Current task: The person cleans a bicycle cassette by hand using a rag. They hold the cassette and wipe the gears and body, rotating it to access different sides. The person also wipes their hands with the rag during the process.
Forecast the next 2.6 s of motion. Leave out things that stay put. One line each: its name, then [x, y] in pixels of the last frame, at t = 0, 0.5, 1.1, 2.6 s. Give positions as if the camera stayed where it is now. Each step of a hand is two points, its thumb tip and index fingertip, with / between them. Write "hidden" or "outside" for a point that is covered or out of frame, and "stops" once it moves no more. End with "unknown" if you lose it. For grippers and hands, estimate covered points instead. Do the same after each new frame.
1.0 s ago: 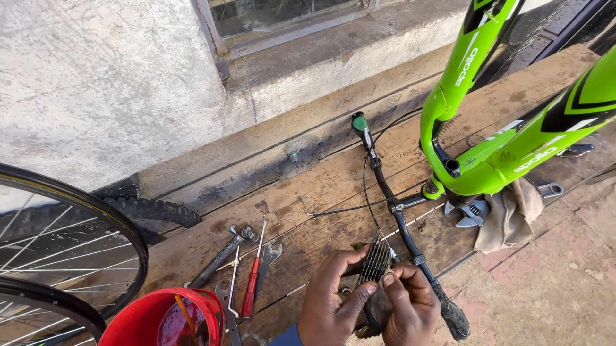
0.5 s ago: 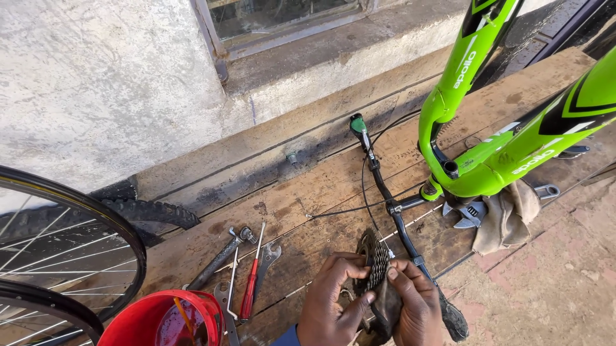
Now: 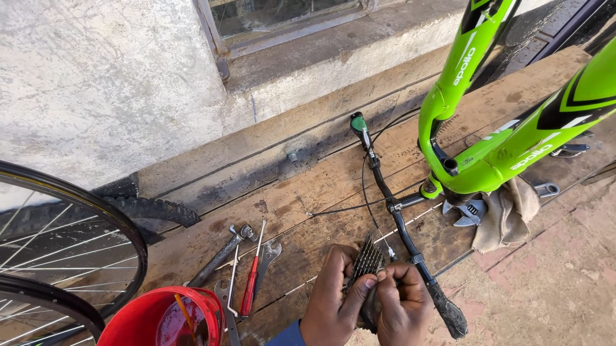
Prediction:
dirty brown rag: [371, 308] [383, 304] [389, 253] [397, 254]
left hand: [367, 272]/[358, 275] [377, 289]/[356, 289] [359, 258]/[368, 238] [353, 263]/[343, 271]
right hand: [385, 274]/[384, 277] [391, 257]/[386, 259] [367, 279]/[367, 286] [372, 275]/[372, 281]

